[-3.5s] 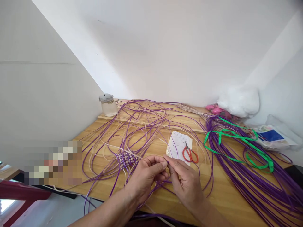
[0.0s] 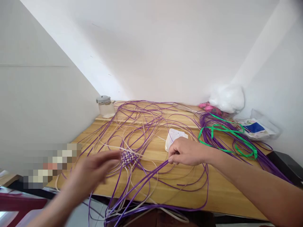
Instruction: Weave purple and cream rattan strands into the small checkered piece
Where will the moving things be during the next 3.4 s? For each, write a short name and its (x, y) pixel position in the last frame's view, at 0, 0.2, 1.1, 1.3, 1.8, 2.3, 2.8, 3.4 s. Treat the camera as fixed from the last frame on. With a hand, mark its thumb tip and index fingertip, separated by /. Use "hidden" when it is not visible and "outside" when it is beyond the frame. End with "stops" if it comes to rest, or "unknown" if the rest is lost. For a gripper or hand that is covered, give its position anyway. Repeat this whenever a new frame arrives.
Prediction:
purple rattan working strands: (159, 168) (168, 165) (171, 158) (171, 156) (172, 153) (173, 156) (179, 165) (183, 169)
left hand: (136, 162)/(136, 154) (167, 168)/(170, 157) (176, 159)/(172, 163) (177, 157)/(173, 161) (177, 152)/(175, 157) (176, 158)/(174, 161) (181, 167)/(180, 169) (182, 170)/(180, 176)
right hand: (170, 161)/(173, 165) (173, 166)/(174, 170) (179, 154)/(170, 152) (177, 154)/(169, 151) (175, 152)/(169, 148) (175, 156)/(170, 153) (183, 165)/(181, 167) (190, 162)/(185, 163)

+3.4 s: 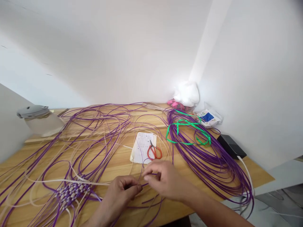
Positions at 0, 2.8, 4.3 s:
green measuring tape: (188, 125) (183, 147) (158, 154)
purple rattan working strands: (143, 185) (117, 175) (116, 193)
left hand: (143, 185)/(142, 192) (116, 175)/(115, 185) (115, 195)/(120, 193)
right hand: (149, 175)/(145, 177) (174, 107)/(174, 110) (120, 186)/(125, 188)

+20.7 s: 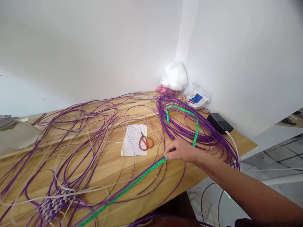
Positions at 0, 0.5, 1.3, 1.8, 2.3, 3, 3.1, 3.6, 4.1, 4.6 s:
green measuring tape: (163, 161) (156, 158) (166, 148) (153, 138) (161, 136) (167, 135) (162, 136) (164, 130) (172, 112) (181, 91)
purple rattan working strands: (154, 163) (141, 169) (141, 163) (140, 162) (127, 161) (126, 162) (128, 161) (127, 163) (126, 162) (122, 162)
right hand: (167, 157)/(166, 159) (149, 164)/(149, 168) (148, 168)/(142, 164) (154, 135)/(155, 137) unknown

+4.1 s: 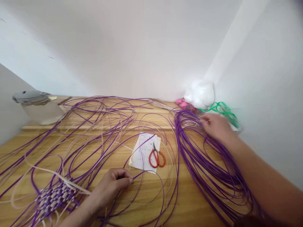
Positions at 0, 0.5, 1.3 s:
green measuring tape: (199, 137) (218, 117) (218, 117)
red-handled scissors: (156, 156) (156, 155) (143, 215)
left hand: (135, 179)/(132, 184) (130, 180)/(129, 184) (131, 186)/(131, 190)

